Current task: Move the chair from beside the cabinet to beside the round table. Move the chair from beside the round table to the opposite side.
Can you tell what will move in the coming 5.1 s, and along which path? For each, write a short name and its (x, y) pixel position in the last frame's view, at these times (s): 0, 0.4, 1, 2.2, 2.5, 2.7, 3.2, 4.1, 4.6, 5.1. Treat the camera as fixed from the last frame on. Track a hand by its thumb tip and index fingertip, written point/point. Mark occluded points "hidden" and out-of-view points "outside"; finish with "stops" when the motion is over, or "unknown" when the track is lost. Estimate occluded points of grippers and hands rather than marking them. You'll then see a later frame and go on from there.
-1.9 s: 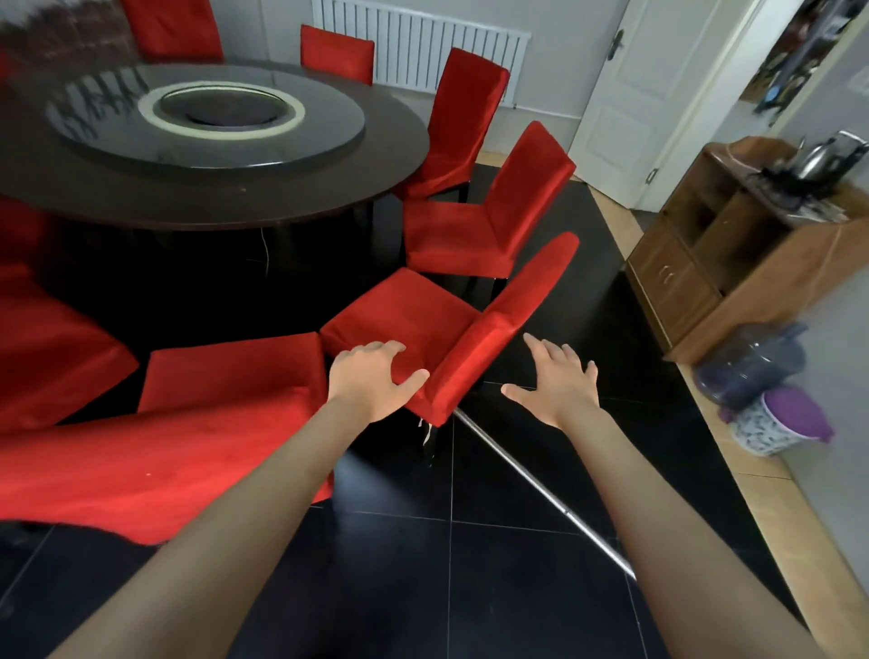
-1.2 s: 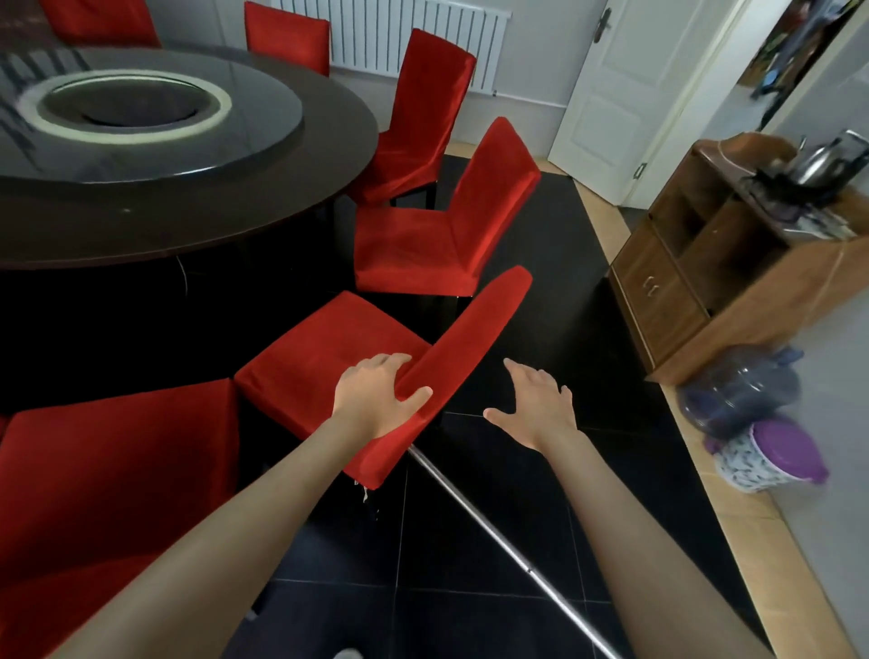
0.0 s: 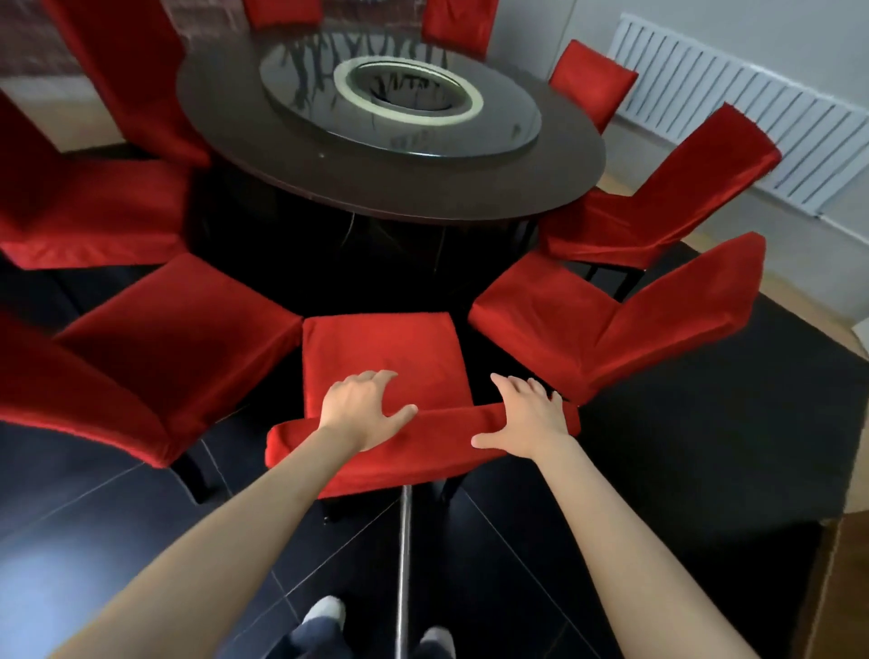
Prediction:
red covered dining chair: (401, 405) (398, 406) (400, 410) (419, 421) (416, 421) (417, 420) (424, 413) (424, 413) (422, 426) (422, 426)
left hand: (414, 401)/(391, 368) (399, 418)/(365, 391) (398, 426)/(364, 408) (427, 446)/(387, 437) (425, 444)/(385, 432) (425, 443)/(384, 430) (441, 433)/(400, 422) (454, 436)/(414, 414) (546, 408)/(506, 380) (703, 360)/(660, 339)
right hand: (470, 437)/(495, 369) (476, 443)/(487, 382) (473, 456)/(494, 416) (507, 490)/(520, 433) (505, 490)/(519, 432) (505, 490)/(518, 433) (521, 471)/(527, 416) (540, 461)/(552, 405) (644, 438)/(666, 396) (775, 374)/(792, 337)

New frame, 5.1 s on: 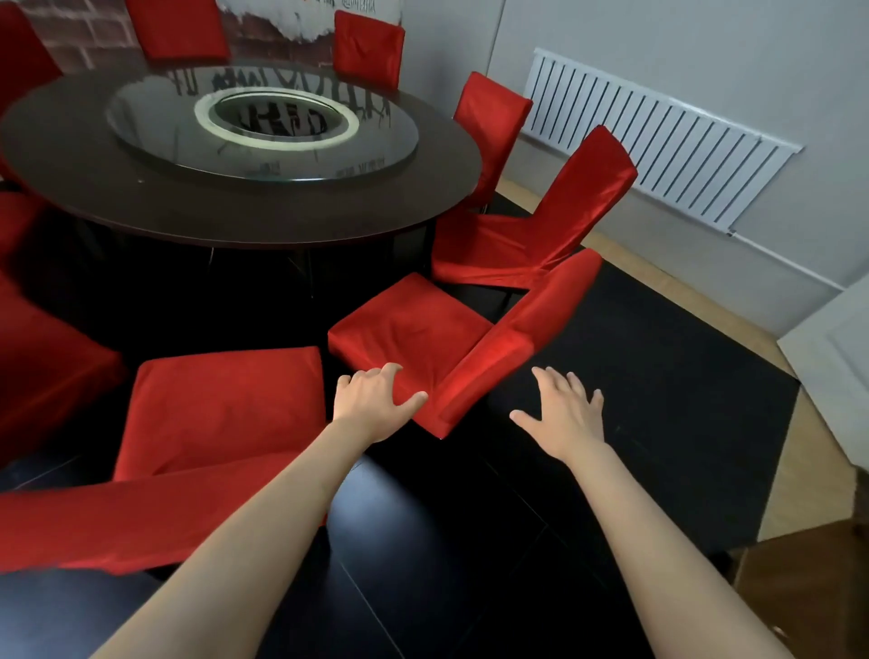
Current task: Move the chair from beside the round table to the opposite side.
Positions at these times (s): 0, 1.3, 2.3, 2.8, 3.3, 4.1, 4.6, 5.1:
left hand: (423, 391)/(396, 368) (544, 284)/(514, 284) (540, 293)/(507, 299) (547, 302)/(518, 320) (565, 304)/(533, 323) (570, 306)/(541, 324) stops
right hand: (512, 405)/(539, 361) (580, 306)/(569, 265) (581, 300)/(544, 271) (585, 300)/(561, 285) (596, 300)/(583, 285) (604, 303)/(587, 287) stops

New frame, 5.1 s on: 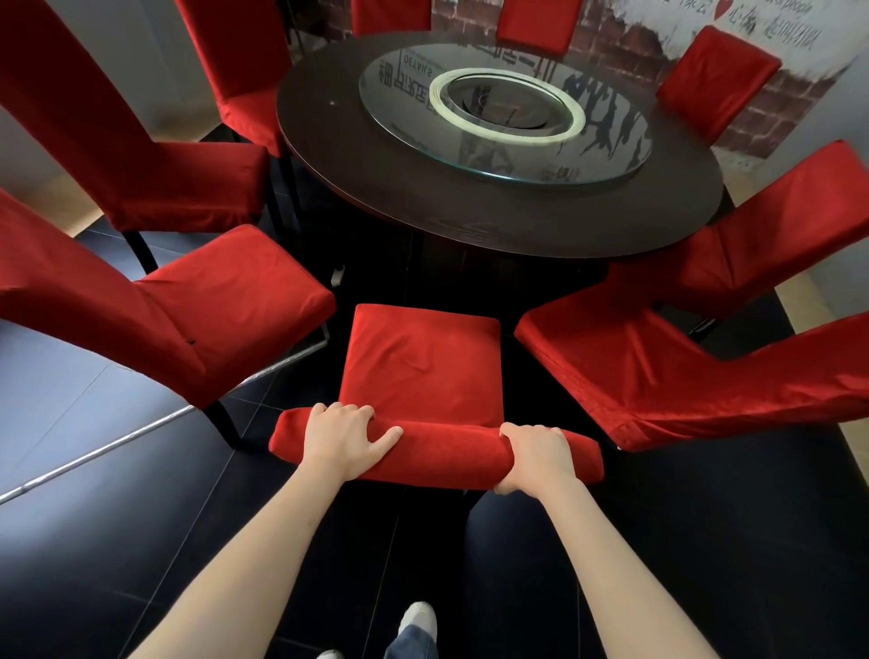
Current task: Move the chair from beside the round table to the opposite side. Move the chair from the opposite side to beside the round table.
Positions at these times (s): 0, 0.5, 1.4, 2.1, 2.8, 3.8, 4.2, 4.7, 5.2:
red covered dining chair: (669, 372) (669, 372) (669, 372) (669, 372) (669, 372) (669, 372) (696, 359) (726, 360) (767, 362)
left hand: (398, 423)/(369, 417) (398, 422)/(368, 422) (517, 432)/(497, 395) (804, 415)/(763, 381) outside/(827, 316) outside/(867, 340) outside/(850, 340) outside/(849, 360) outside/(862, 376)
right hand: (493, 488)/(501, 443) (492, 486)/(502, 438) (609, 495)/(656, 431) outside outside outside outside outside outside

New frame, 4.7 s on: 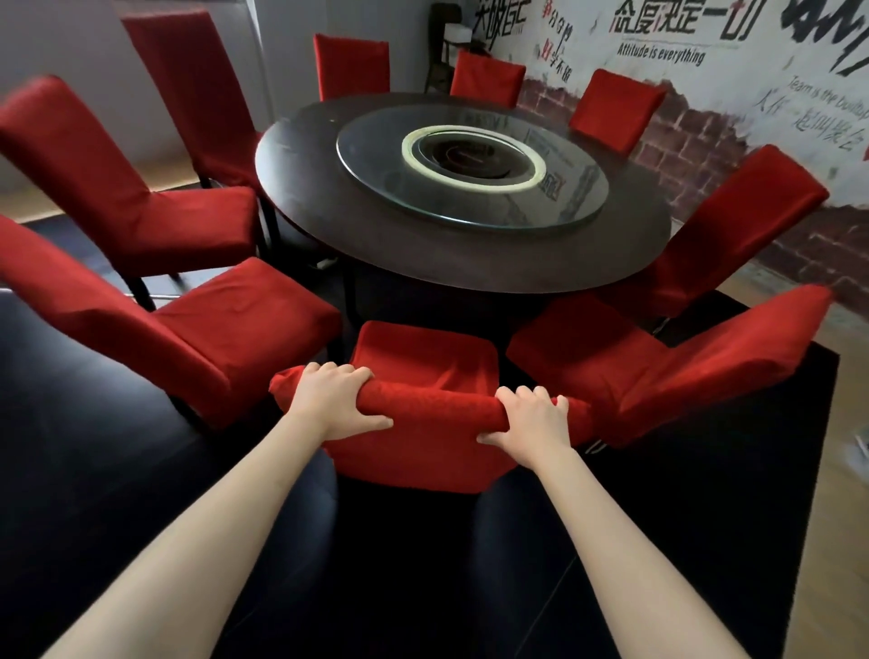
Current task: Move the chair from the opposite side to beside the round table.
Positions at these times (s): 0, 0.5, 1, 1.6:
red covered dining chair: (428, 408) (424, 411) (424, 413) (403, 431)
left hand: (393, 418)/(370, 382) (393, 425)/(361, 398) (394, 426)/(371, 384) (375, 422)/(359, 373)
right hand: (473, 431)/(497, 399) (477, 430)/(496, 399) (476, 435)/(498, 390) (463, 444)/(504, 378)

